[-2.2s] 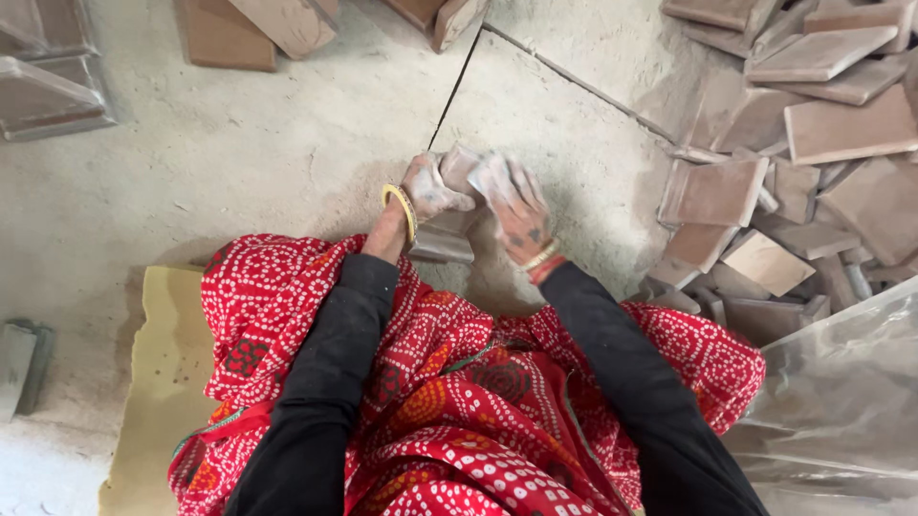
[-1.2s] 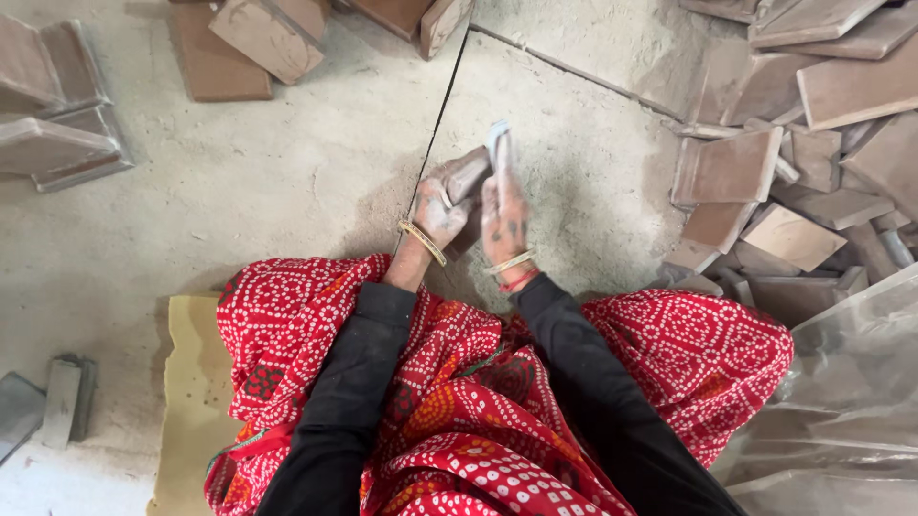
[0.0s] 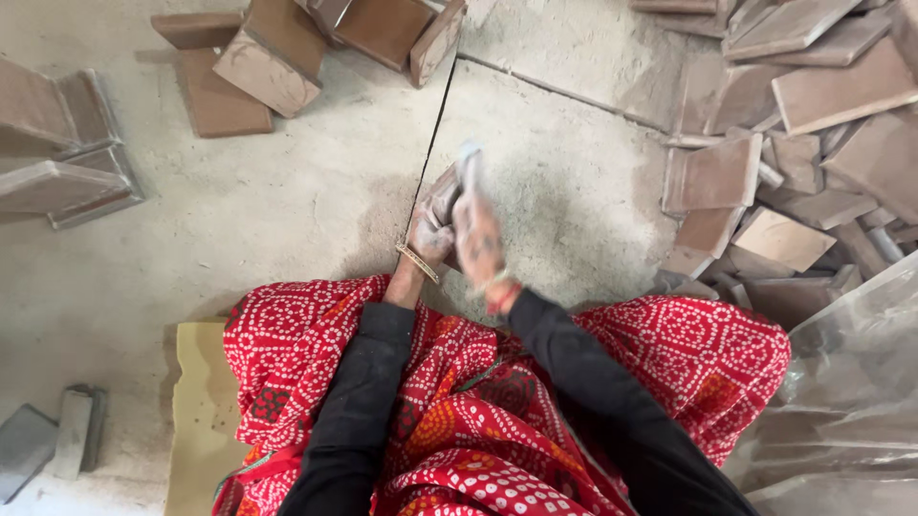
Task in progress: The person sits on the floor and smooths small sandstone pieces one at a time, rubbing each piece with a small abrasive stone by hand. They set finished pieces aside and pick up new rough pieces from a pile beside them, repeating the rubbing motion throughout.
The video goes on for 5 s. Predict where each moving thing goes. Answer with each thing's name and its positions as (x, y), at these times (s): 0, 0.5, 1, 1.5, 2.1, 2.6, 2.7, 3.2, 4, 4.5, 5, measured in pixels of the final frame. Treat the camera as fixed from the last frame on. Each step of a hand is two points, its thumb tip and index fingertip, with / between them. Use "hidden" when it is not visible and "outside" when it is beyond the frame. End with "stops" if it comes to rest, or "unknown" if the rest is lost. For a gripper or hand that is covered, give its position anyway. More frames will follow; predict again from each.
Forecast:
T-shaped brown sandstone piece: (445, 201) (466, 194) (486, 187) (471, 206) (487, 223) (488, 227) (494, 224) (501, 225) (473, 216) (456, 210) (459, 210)
small pale blue abrasive: (469, 165) (501, 171) (515, 170) (514, 171) (492, 195) (493, 195) (520, 188) (541, 196) (489, 192) (480, 163) (464, 184)
left hand: (476, 205)/(469, 167) (474, 214)/(475, 172) (488, 198)/(487, 154) (477, 260)/(431, 178) (483, 253)/(461, 212) (477, 247)/(464, 209) (485, 258)/(478, 219) (489, 238)/(483, 218) (476, 255)/(439, 206) (468, 247)/(432, 218) (472, 248)/(424, 211)
right hand: (453, 201)/(470, 157) (497, 191)/(495, 178) (511, 199)/(521, 186) (514, 210)/(521, 167) (534, 225)/(515, 184) (530, 244)/(515, 202) (541, 231)/(527, 189) (549, 245)/(550, 201) (514, 237)/(489, 194) (496, 216)/(482, 184) (508, 231)/(476, 196)

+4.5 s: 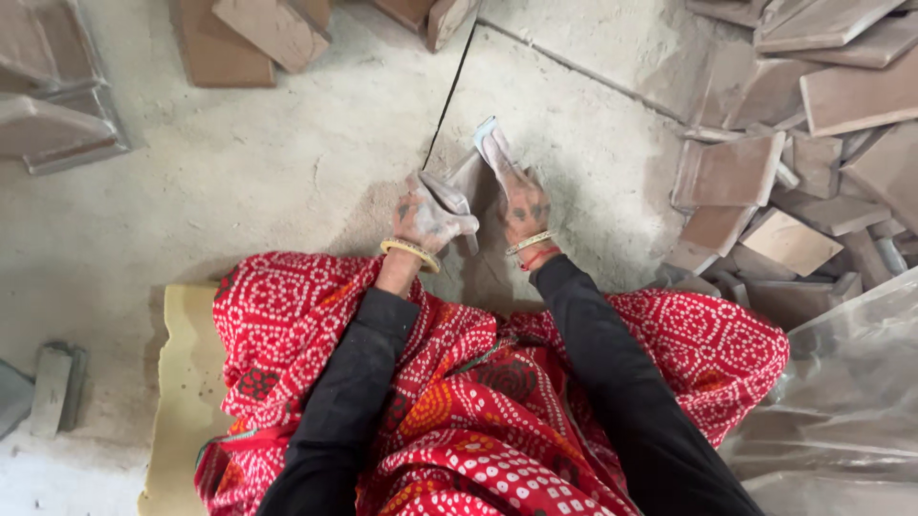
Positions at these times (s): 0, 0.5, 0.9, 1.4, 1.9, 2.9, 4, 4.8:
T-shaped brown sandstone piece: (459, 186) (461, 186) (466, 183) (471, 191) (469, 195) (466, 194) (480, 203) (475, 197)
small pale blue abrasive: (488, 139) (469, 160) (458, 170) (464, 183) (514, 140) (501, 133) (527, 147) (512, 171)
left hand: (469, 226)/(433, 193) (472, 227)/(424, 185) (484, 233)/(419, 178) (483, 243)/(451, 198) (477, 243)/(428, 192) (482, 243)/(428, 189) (478, 236)/(459, 216) (473, 213)/(464, 187)
right hand: (500, 196)/(488, 162) (510, 212)/(481, 174) (505, 209)/(476, 182) (500, 228)/(469, 199) (517, 210)/(520, 160) (514, 198)/(507, 161) (544, 206)/(529, 156) (519, 224)/(517, 190)

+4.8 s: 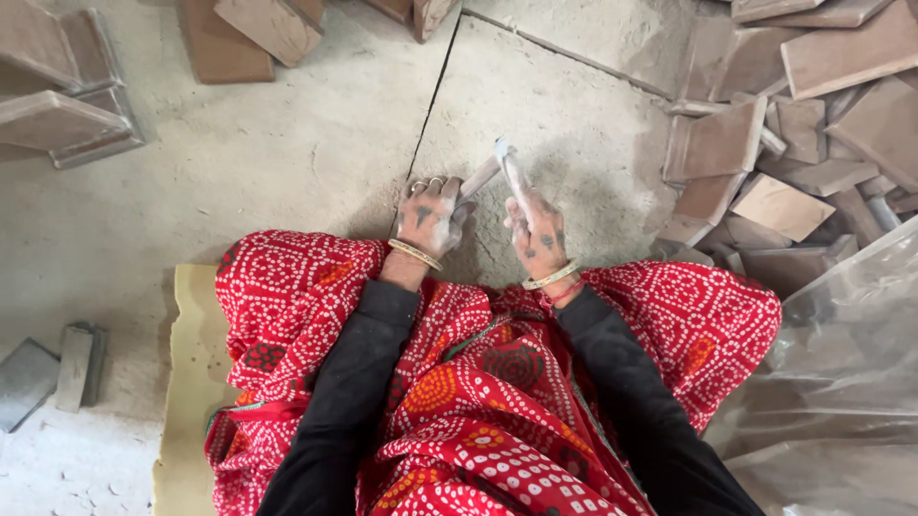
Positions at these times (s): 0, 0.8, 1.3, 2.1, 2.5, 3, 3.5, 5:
T-shaped brown sandstone piece: (470, 185) (472, 185) (453, 181) (451, 173) (465, 164) (464, 169) (462, 175) (480, 171)
small pale blue abrasive: (505, 158) (514, 169) (442, 181) (434, 132) (478, 142) (453, 163) (475, 151) (466, 167)
left hand: (470, 201)/(459, 175) (474, 204)/(456, 178) (406, 158)/(427, 124) (439, 152)/(440, 135) (466, 205)/(464, 156) (454, 203)/(458, 176) (457, 212)/(457, 180) (457, 217)/(464, 174)
right hand: (514, 209)/(511, 176) (522, 202)/(519, 167) (450, 224)/(450, 186) (441, 172)/(441, 152) (477, 191)/(481, 156) (480, 199)/(472, 166) (505, 190)/(486, 149) (504, 216)/(488, 175)

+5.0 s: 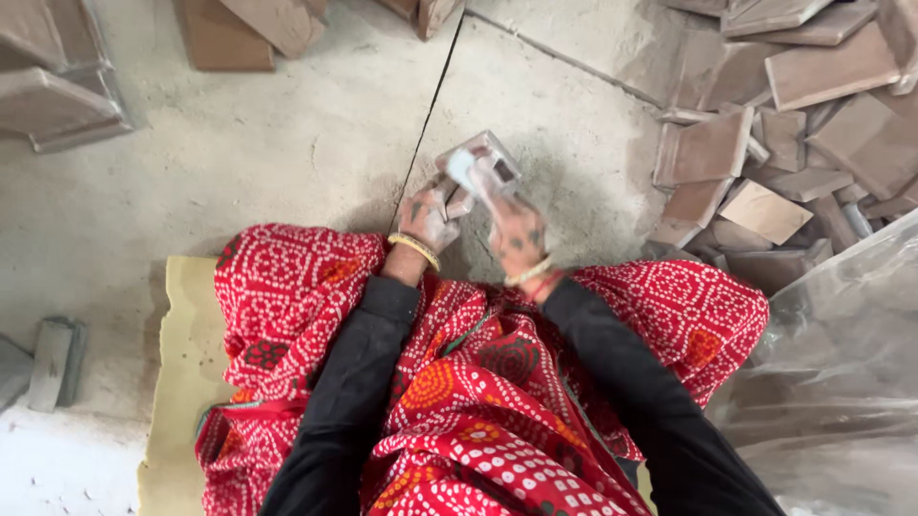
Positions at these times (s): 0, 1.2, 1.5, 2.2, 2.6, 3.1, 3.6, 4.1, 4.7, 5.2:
T-shaped brown sandstone piece: (473, 172) (463, 160) (462, 157) (459, 158) (466, 156) (469, 159) (473, 164) (484, 179) (457, 169) (457, 168)
small pale blue abrasive: (462, 168) (473, 150) (469, 140) (440, 163) (436, 171) (434, 185) (438, 204) (450, 220) (466, 189) (432, 196)
left hand: (450, 218)/(457, 175) (450, 208)/(454, 164) (453, 203)/(441, 191) (450, 205)/(455, 170) (464, 206)/(463, 193) (455, 210)/(464, 173) (474, 194)/(479, 169) (465, 221)/(464, 180) (422, 192)/(435, 149) (406, 149)/(437, 133)
right hand: (498, 217)/(484, 176) (472, 186)/(479, 147) (463, 179)/(470, 143) (458, 192)/(459, 154) (457, 205)/(449, 169) (460, 204)/(446, 172) (462, 237)/(449, 211) (473, 244)/(460, 212) (475, 218)/(475, 183) (443, 236)/(445, 193)

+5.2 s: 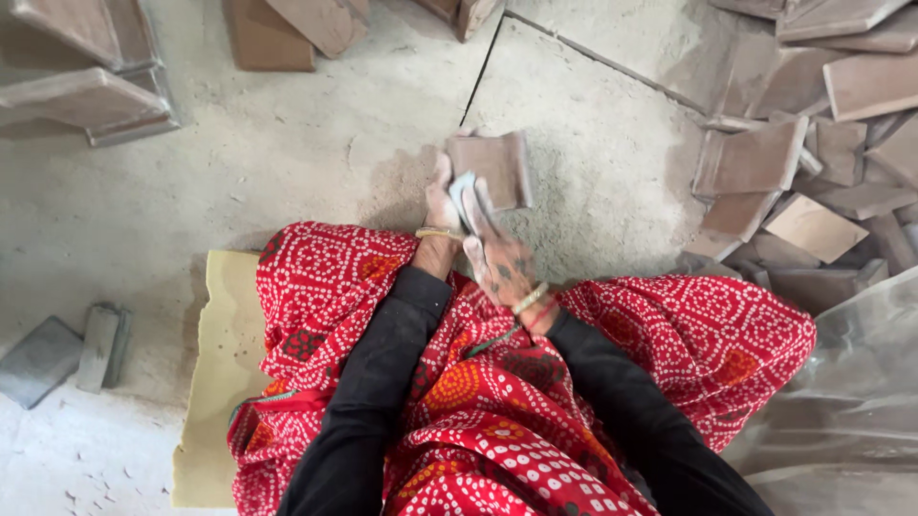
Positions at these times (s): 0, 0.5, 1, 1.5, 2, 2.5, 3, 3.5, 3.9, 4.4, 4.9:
T-shaped brown sandstone piece: (489, 171) (494, 176) (496, 178) (495, 181) (498, 186) (495, 183) (502, 192) (507, 193) (506, 196) (498, 194) (490, 190)
small pale blue abrasive: (463, 199) (464, 202) (466, 193) (480, 209) (494, 222) (478, 145) (505, 187) (517, 198) (518, 212) (505, 183) (493, 144)
left hand: (439, 150)/(470, 135) (455, 160)/(477, 134) (447, 154)/(483, 139) (438, 156)/(479, 143) (446, 160)/(480, 153) (461, 154)/(472, 154) (473, 160)/(488, 156) (482, 174)/(486, 162) (480, 166)/(479, 170) (446, 163)/(461, 159) (452, 160)/(467, 149)
right hand: (473, 240)/(476, 196) (472, 251)/(476, 210) (473, 238)/(478, 194) (485, 255)/(495, 210) (493, 265)/(505, 220) (489, 177)/(485, 148) (521, 218)/(514, 181) (531, 229)/(526, 200) (529, 246)/(522, 210) (520, 232)/(517, 188) (502, 185)/(491, 150)

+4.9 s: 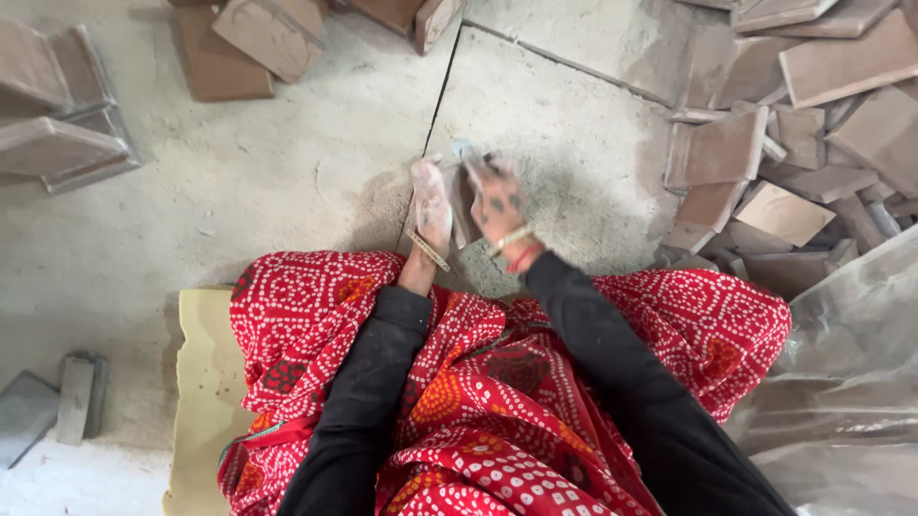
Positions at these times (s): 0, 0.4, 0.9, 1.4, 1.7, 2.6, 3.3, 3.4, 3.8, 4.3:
T-shaped brown sandstone piece: (465, 198) (469, 192) (471, 193) (479, 195) (458, 187) (459, 186) (455, 173) (462, 170) stops
small pale blue abrasive: (463, 152) (466, 183) (453, 226) (495, 206) (435, 228) (465, 207) (450, 201) (446, 176) (448, 173) (454, 171)
left hand: (423, 171)/(438, 158) (398, 169)/(448, 147) (395, 169)/(443, 165) (438, 165)/(458, 155) (392, 174)/(445, 165) (393, 177)/(435, 159) (402, 156)/(439, 146) (403, 159)/(439, 150) (416, 163)/(446, 152) (435, 167)/(456, 142)
right hand: (476, 191)/(462, 158) (477, 226)/(464, 194) (485, 266)/(477, 231) (497, 253)/(492, 219) (464, 276)/(448, 244) (494, 245)/(478, 214) (467, 235)/(460, 203) (462, 221)/(452, 191) (462, 214)/(449, 179) (468, 210)/(458, 171)

